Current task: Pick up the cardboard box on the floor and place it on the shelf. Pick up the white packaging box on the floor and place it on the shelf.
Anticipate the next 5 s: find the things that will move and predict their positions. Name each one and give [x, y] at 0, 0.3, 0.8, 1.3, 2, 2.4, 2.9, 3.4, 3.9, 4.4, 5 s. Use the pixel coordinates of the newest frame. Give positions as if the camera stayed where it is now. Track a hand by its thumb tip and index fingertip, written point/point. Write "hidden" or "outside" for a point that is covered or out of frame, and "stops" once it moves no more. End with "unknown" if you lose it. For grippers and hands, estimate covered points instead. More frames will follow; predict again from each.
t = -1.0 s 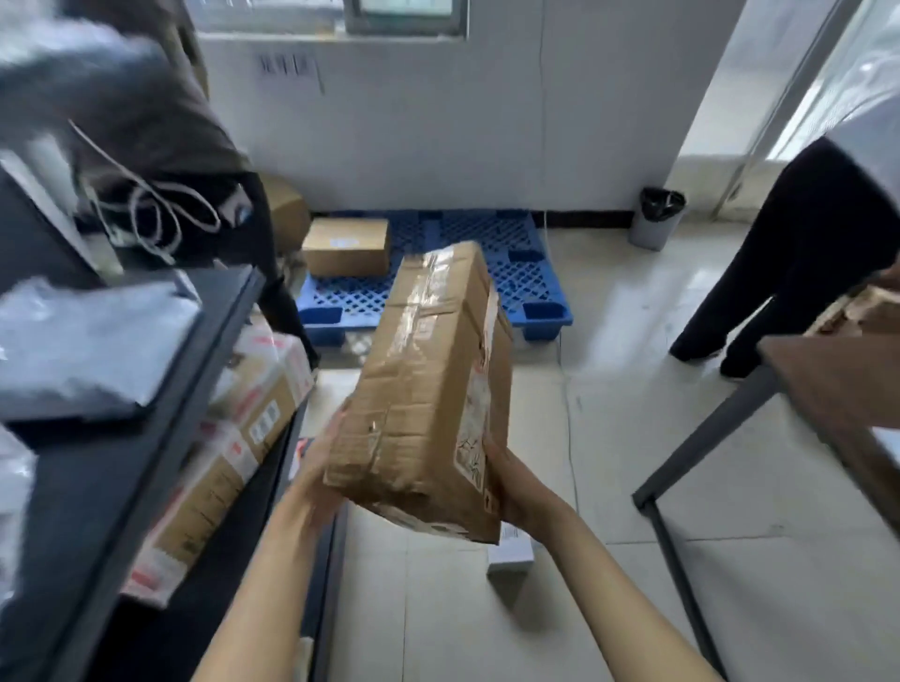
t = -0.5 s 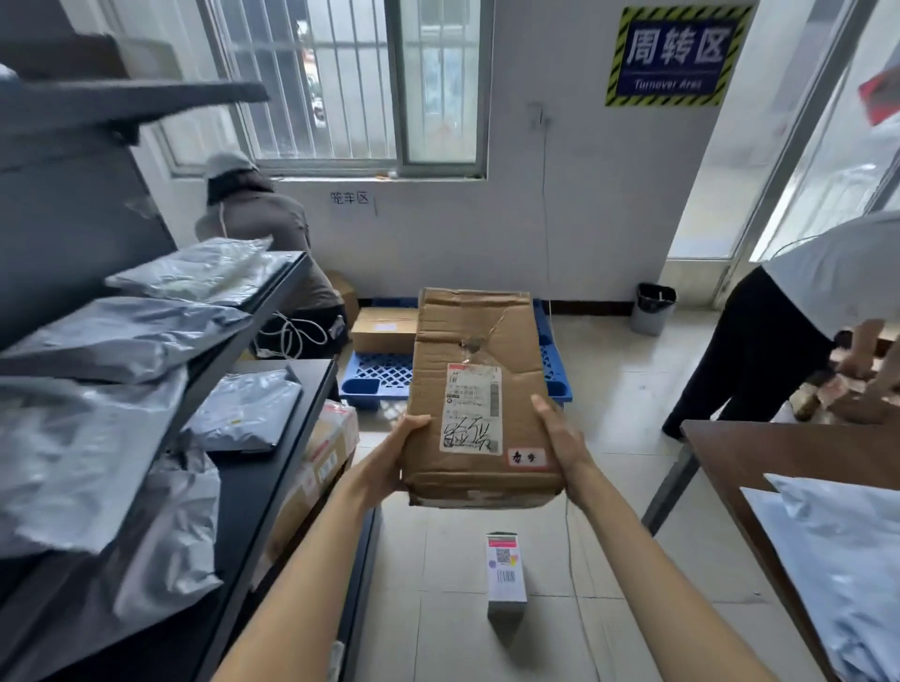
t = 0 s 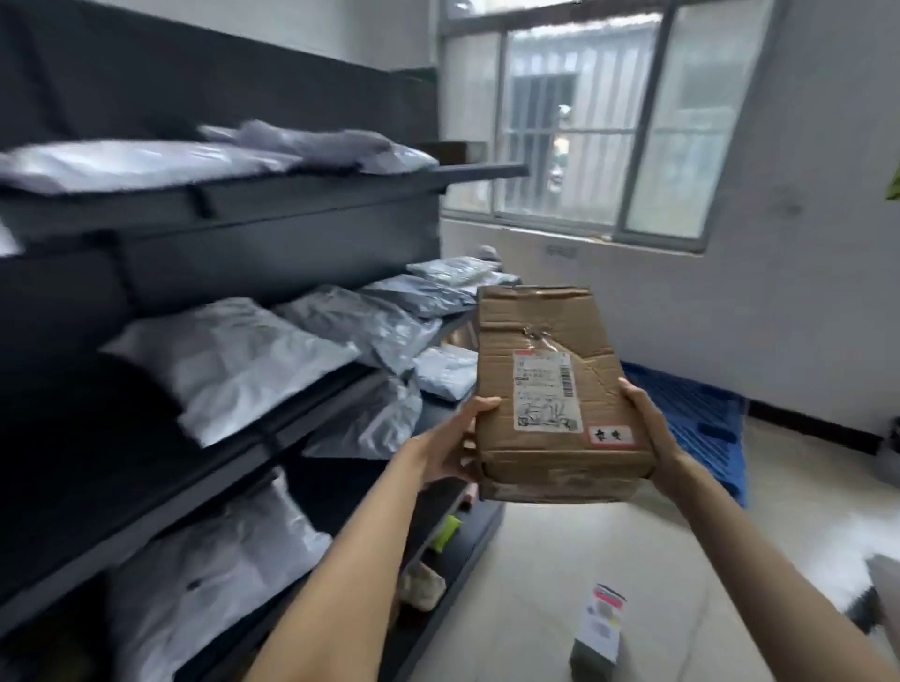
brown cardboard box: [557, 394] [411, 417] hidden hidden hidden hidden hidden hidden hidden hidden hidden
left hand: [505, 402]/[506, 427] [317, 409]/[342, 453] unknown
right hand: [618, 387]/[591, 410] [466, 371]/[448, 411] unknown

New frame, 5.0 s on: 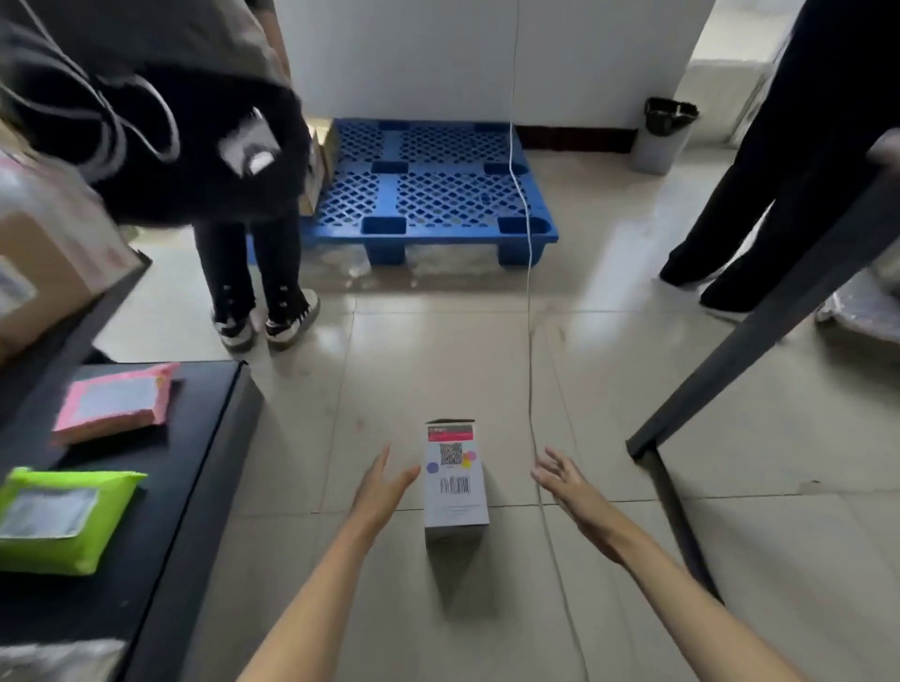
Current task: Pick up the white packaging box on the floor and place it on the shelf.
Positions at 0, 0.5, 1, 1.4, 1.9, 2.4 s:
white packaging box: [454, 478] [448, 463] [534, 238] hidden hidden hidden
left hand: [419, 464]/[388, 444] [440, 471]/[445, 469] [453, 195]/[457, 216] unknown
right hand: [523, 471]/[541, 446] [499, 479]/[481, 477] [606, 224]/[540, 274] unknown

